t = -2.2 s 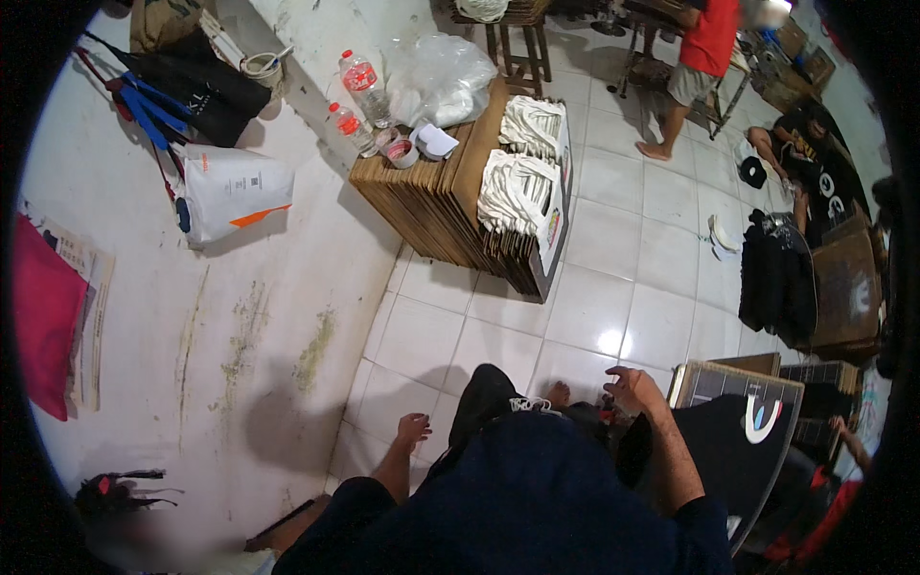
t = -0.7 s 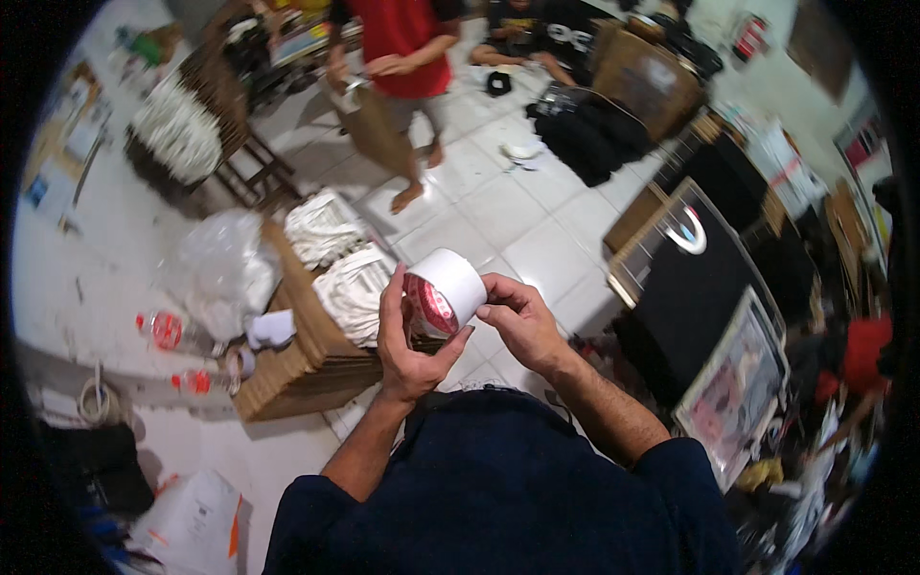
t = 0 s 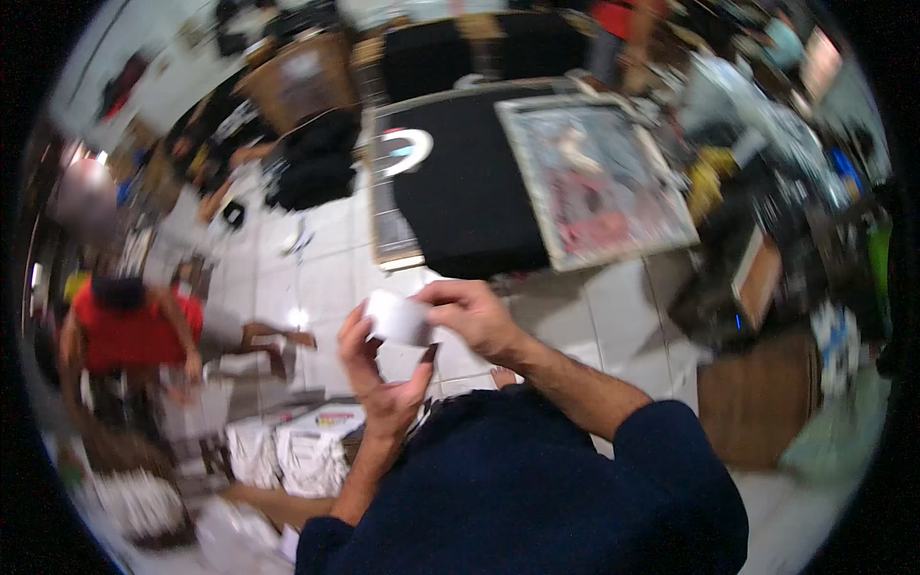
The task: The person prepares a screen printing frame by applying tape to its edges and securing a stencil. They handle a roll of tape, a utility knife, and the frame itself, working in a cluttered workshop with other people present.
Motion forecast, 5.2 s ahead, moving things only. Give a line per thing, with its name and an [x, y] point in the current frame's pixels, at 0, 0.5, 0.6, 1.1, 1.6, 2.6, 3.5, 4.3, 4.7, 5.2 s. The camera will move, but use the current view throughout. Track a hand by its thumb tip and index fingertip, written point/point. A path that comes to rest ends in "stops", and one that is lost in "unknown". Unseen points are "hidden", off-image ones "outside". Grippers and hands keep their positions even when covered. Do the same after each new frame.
white tape roll with red core: [398, 319] [407, 353] [413, 357] [532, 429] [657, 439] [779, 329] [775, 255] [758, 306] [731, 347] [711, 388]
left hand: [425, 356]/[363, 317] [407, 384]/[372, 324] [407, 385]/[385, 328] [513, 421]/[529, 406] [644, 420]/[665, 436] [785, 306]/[776, 331] [768, 240]/[765, 249] [752, 296]/[749, 297] [730, 345]/[717, 343] [695, 398]/[691, 387]
right hand: [426, 316]/[406, 311] [529, 366]/[509, 340] [564, 378]/[542, 352] [543, 454]/[542, 427] [666, 463]/[662, 436] [785, 346]/[783, 329] [786, 261]/[775, 251] [768, 305]/[756, 304] [746, 342]/[730, 343] [730, 373]/[708, 391]

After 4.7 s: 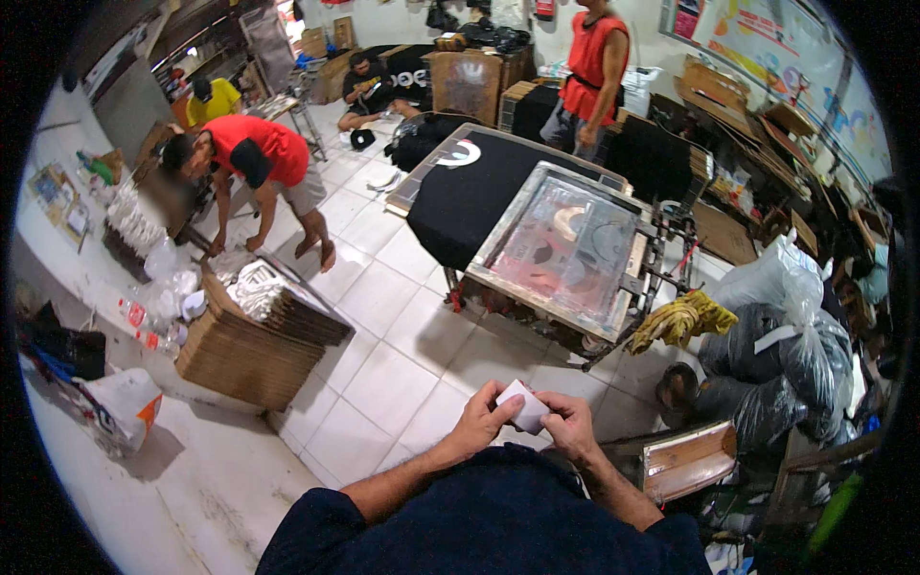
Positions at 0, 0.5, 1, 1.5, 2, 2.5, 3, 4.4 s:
white tape roll with red core: [523, 407] [465, 409] [476, 410] [470, 380] [464, 383] [453, 388] [435, 389] [457, 364]
left hand: [518, 397]/[517, 395] [440, 395]/[458, 399] [448, 400]/[465, 401] [425, 369]/[483, 367] [430, 387]/[459, 360] [478, 424]/[421, 355] [462, 417]/[401, 371] [463, 390]/[447, 343]
right hand: [542, 417]/[525, 403] [490, 413]/[457, 403] [495, 408]/[471, 404] [504, 372]/[464, 366] [494, 364]/[462, 332] [492, 407]/[463, 351] [477, 396]/[463, 365] [496, 361]/[495, 350]

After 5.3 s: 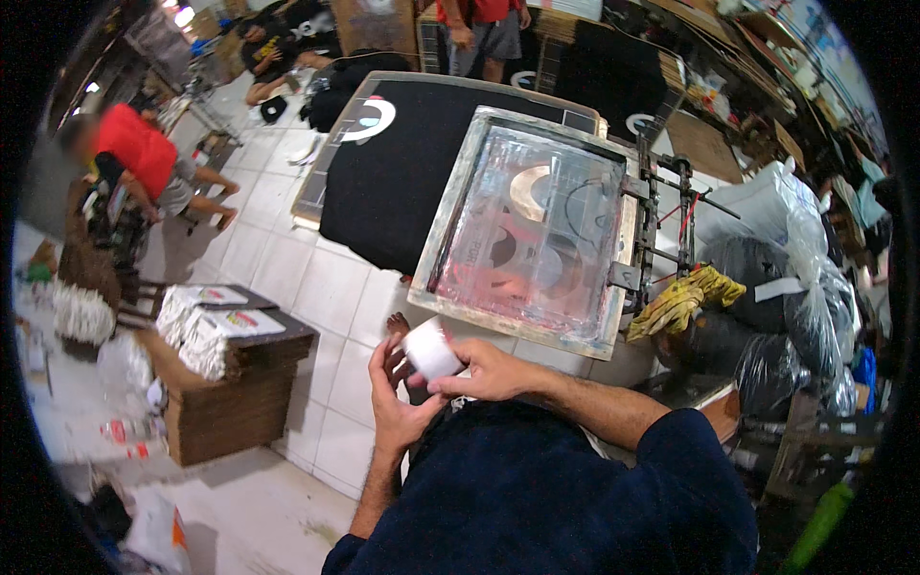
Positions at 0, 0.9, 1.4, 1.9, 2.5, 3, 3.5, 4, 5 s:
white tape roll with red core: [433, 352] [465, 269] [728, 233] [785, 234] [634, 264] [702, 287] [740, 231] outside hidden
hinged screen printing frame: [529, 227] [523, 208] [672, 186] [688, 221] [670, 244] [750, 323] [728, 361] stops
board with black fabric, two eye prints: [417, 172] [433, 190] [452, 201] [447, 196] [361, 240] [456, 273] [512, 191] [412, 252] hidden
left hand: [449, 388]/[385, 337] [324, 178]/[318, 172] [331, 167]/[328, 179] [315, 152]/[314, 168] [207, 333]/[220, 336] [348, 473]/[363, 461] [446, 392]/[458, 380] [335, 435]/[281, 421] outside
right hand: [433, 390]/[419, 376] [427, 270]/[446, 270] [653, 245]/[709, 247] [726, 237]/[766, 239] [607, 283]/[625, 278] [673, 293]/[678, 291] [709, 216]/[714, 197] [415, 49]/outside unknown

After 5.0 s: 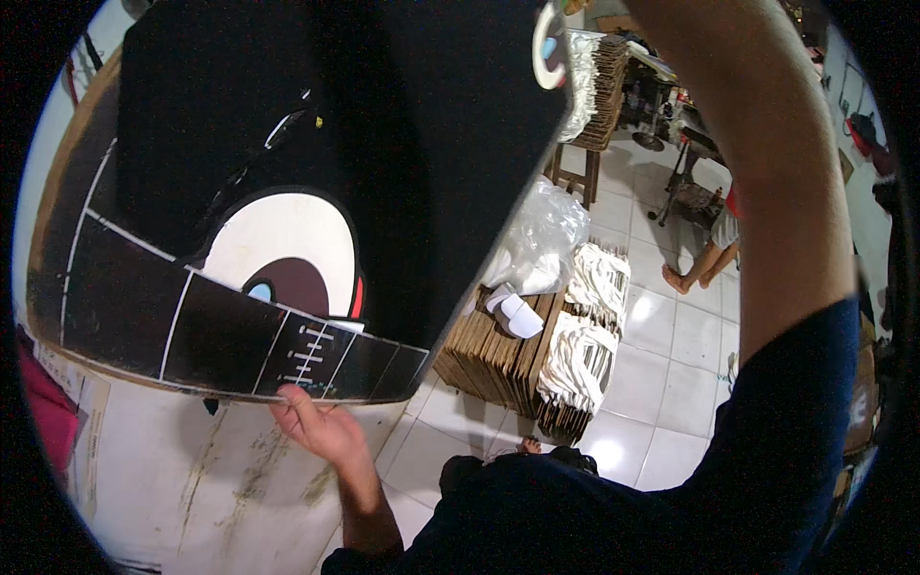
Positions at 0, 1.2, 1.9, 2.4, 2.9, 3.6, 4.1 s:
white tape roll with red core: hidden [558, 214] [577, 372] [684, 430] outside outside hidden
board with black fabric, two eye prints: [309, 187] [378, 148] hidden hidden hidden hidden hidden
board with black fabric, one eye print: hidden hidden hidden hidden hidden [774, 529] [744, 535]
left hand: [282, 389]/[283, 368] [352, 257]/[329, 249] [476, 302]/[462, 257] [660, 455]/[697, 408] [721, 493]/[733, 494] [798, 478]/[794, 479] [760, 496]/[757, 495]

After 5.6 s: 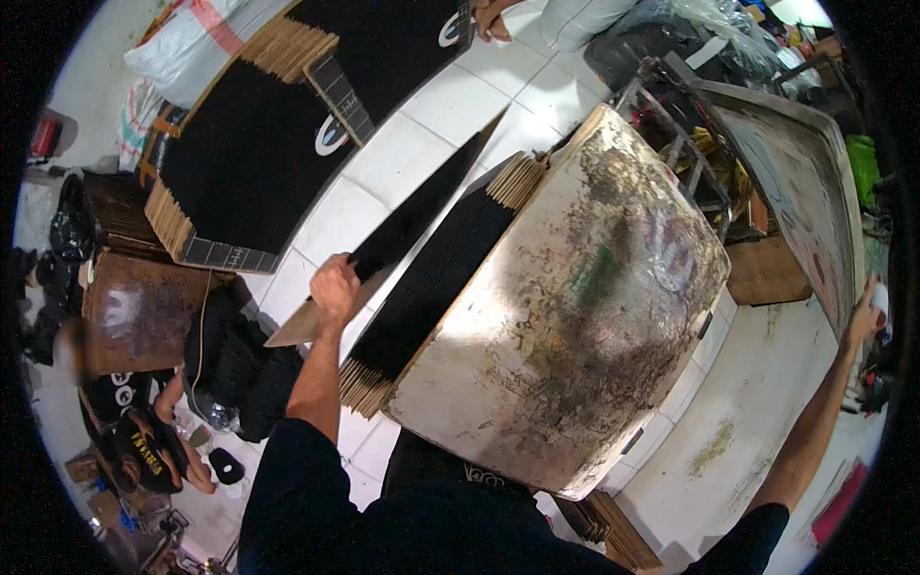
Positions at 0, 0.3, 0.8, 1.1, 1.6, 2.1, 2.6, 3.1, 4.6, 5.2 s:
white tape roll with red core: [877, 298] [874, 268] [871, 274] [872, 299] hidden hidden hidden hidden hidden hidden
hinged screen printing frame: [791, 187] [784, 163] [782, 160] [781, 172] [776, 185] [773, 194] [773, 183] [770, 176] [778, 158] [774, 155]
board with black fabric, one eye print: [402, 230] [426, 183] [565, 305] [579, 303] [550, 303] [589, 363] [532, 330] [531, 322] [537, 313] [538, 310]
left hand: [348, 274]/[347, 263] [316, 297]/[315, 284] [556, 451]/[558, 443] [588, 425]/[587, 400] [406, 253]/[386, 261] [433, 363]/[429, 384] [388, 375]/[364, 360] [396, 369]/[367, 350] [668, 247]/[669, 213] unknown
right hand: [867, 291]/[875, 272] [860, 247]/[869, 235] [862, 245]/[857, 252] [866, 265]/[862, 274] [860, 285]/[857, 292] [857, 289]/[859, 297] [867, 282]/[867, 288] [874, 271]/[876, 277] unknown

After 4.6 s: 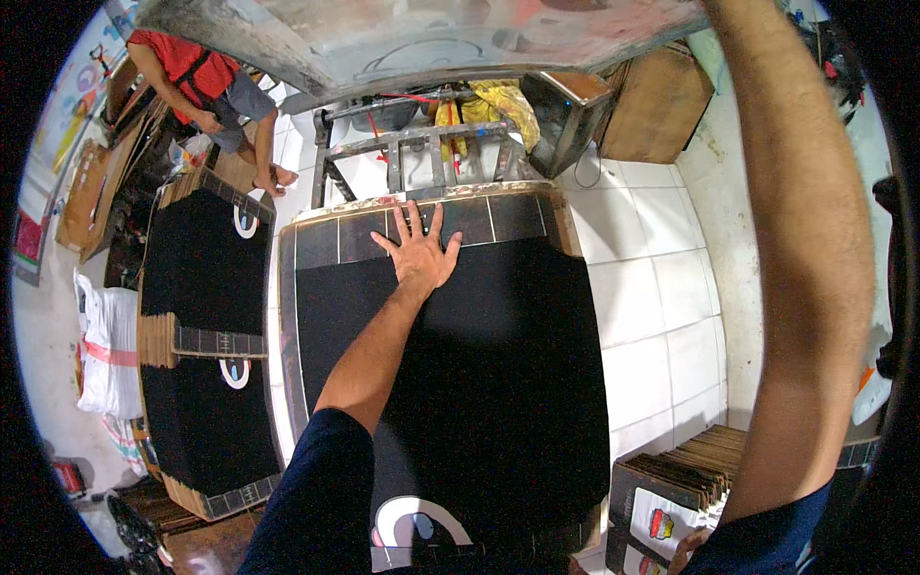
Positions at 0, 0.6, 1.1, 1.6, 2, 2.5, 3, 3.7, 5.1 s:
white tape roll with red core: hidden hidden hidden [695, 142] [620, 369] [596, 423] [574, 515] [722, 468] [643, 231]
hinged screen printing frame: [460, 32] [444, 38] [429, 45] [467, 181] [486, 260] [484, 254] stops
board with black fabric, one eye print: [446, 381] [445, 379] [445, 377] [454, 419] stops

